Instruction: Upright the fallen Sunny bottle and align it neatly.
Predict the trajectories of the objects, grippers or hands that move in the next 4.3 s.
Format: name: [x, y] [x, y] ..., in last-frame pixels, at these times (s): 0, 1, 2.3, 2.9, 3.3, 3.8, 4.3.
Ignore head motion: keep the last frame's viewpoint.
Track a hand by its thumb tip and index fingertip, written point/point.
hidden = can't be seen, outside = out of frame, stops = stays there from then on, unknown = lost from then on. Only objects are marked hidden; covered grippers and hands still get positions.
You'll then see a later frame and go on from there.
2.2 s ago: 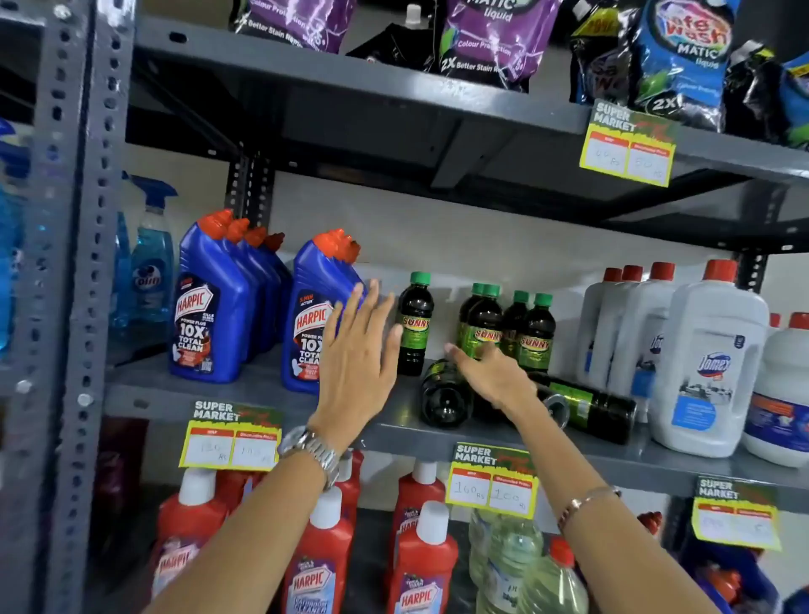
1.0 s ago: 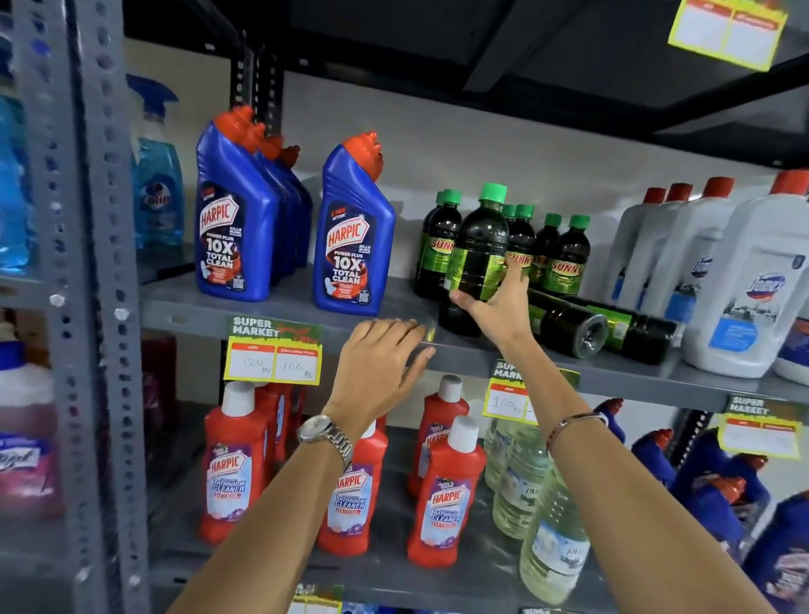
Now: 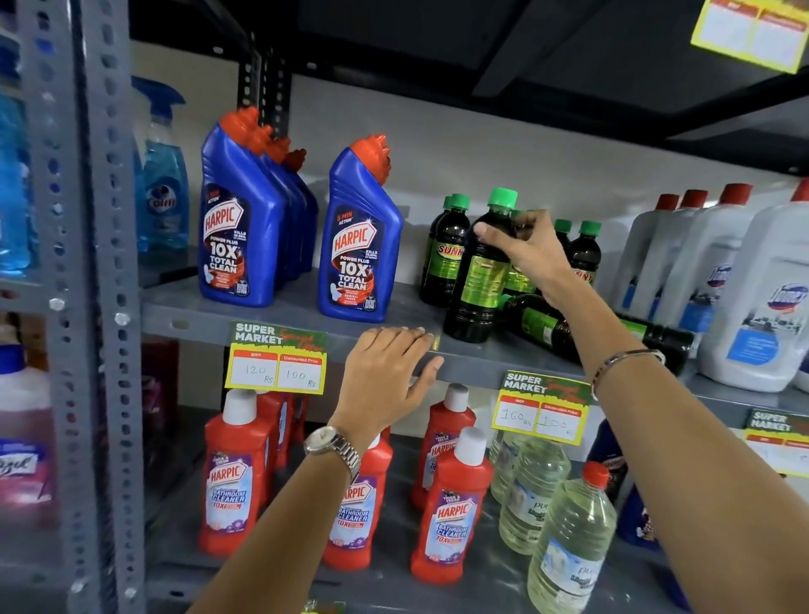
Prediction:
dark Sunny bottle with green cap: [541, 325] [541, 325] [573, 331] [594, 318] [609, 289] [602, 292] [594, 290]
left hand: [435, 354]/[424, 336] [437, 353]/[425, 336] [518, 371]/[511, 342] [525, 370]/[516, 353] stops
right hand: [479, 221]/[511, 217] [488, 231]/[507, 218] [550, 309]/[574, 287] [560, 300]/[580, 283] [563, 301]/[604, 280] [593, 237]/[601, 222] [583, 239]/[599, 225]

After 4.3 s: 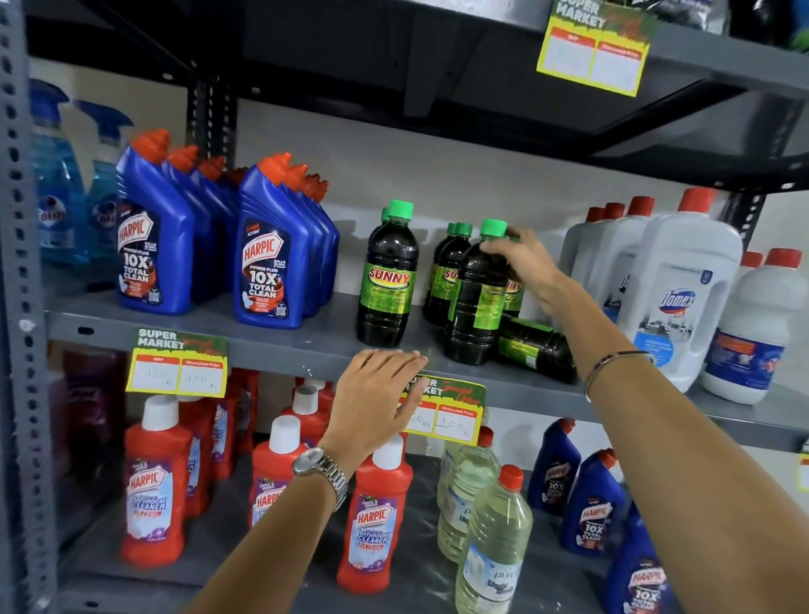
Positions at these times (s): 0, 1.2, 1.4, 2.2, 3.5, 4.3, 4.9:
dark Sunny bottle with green cap: [531, 346] [531, 346] [531, 346] [531, 346] [544, 320] [557, 309] [560, 311]
left hand: [421, 377]/[420, 360] [422, 377]/[421, 360] [423, 377]/[420, 359] [421, 376]/[420, 361] [498, 391]/[493, 371] stops
right hand: [479, 247]/[502, 235] [465, 256]/[488, 238] [477, 252]/[483, 239] [472, 258]/[480, 246] [528, 305]/[548, 293] [567, 260]/[563, 242] [569, 259]/[567, 250]

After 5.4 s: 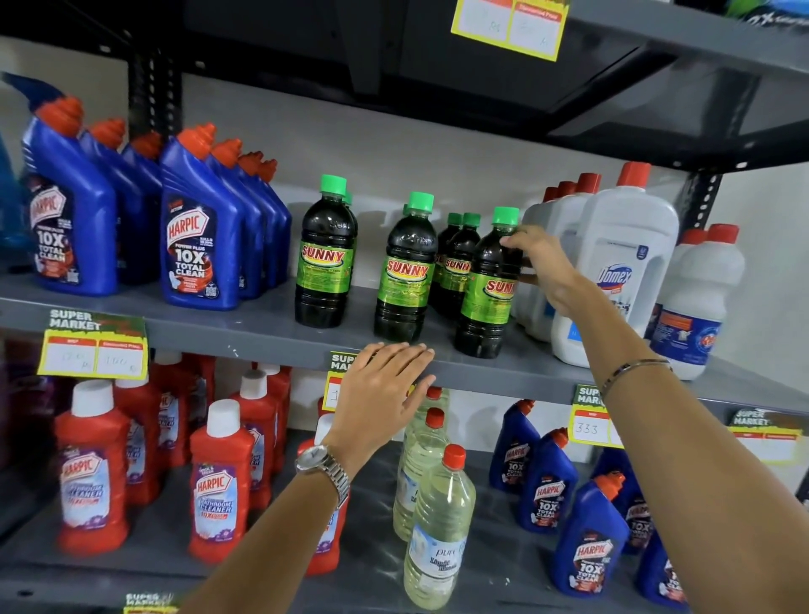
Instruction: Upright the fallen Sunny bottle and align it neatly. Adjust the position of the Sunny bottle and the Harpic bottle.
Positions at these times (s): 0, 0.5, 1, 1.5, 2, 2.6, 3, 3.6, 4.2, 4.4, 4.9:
left hand: [430, 372]/[427, 349] [430, 371]/[428, 349] [434, 359]/[429, 339] [412, 336]/[390, 294] [424, 331]/[402, 292] [422, 333]/[398, 291] [399, 307]/[366, 264] [329, 313]/[308, 268] [322, 313]/[297, 266] stops
right hand: [500, 235]/[498, 235] [493, 236]/[500, 231] [474, 277]/[503, 259] [460, 346]/[485, 311] [458, 337]/[483, 303] [459, 340]/[488, 308] [472, 328]/[515, 300] [380, 314]/[423, 294] [373, 313]/[414, 292] stops

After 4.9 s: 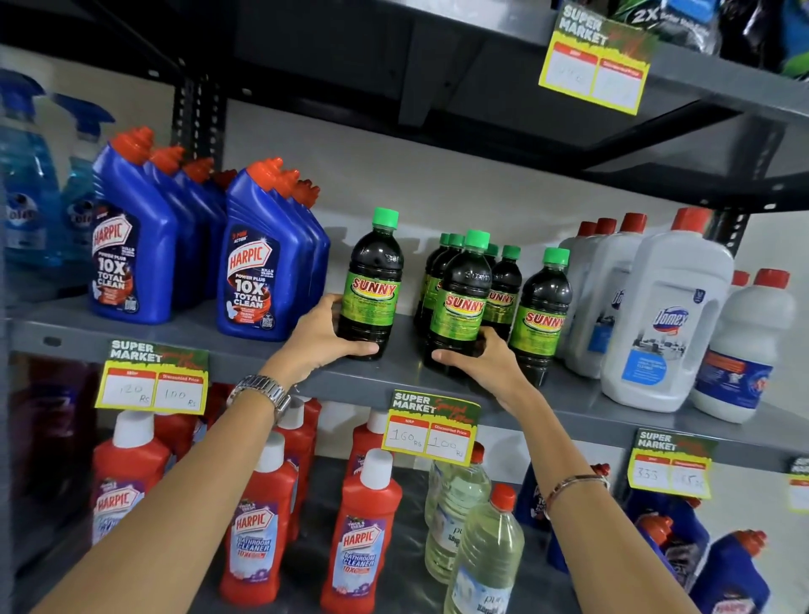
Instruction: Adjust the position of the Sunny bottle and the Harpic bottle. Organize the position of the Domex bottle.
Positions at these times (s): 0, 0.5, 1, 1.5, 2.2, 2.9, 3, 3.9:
left hand: [378, 349]/[351, 298] [380, 349]/[353, 298] [372, 346]/[327, 279] [181, 292]/[73, 237] [171, 290]/[80, 246] [542, 312]/[527, 271] [603, 345]/[580, 295] [640, 380]/[611, 338]
right hand: [435, 350]/[466, 326] [436, 351]/[464, 327] [443, 341]/[487, 322] [247, 315]/[309, 290] [256, 313]/[293, 291] [648, 344]/[668, 336] [709, 359]/[735, 356] [716, 385]/[761, 382]

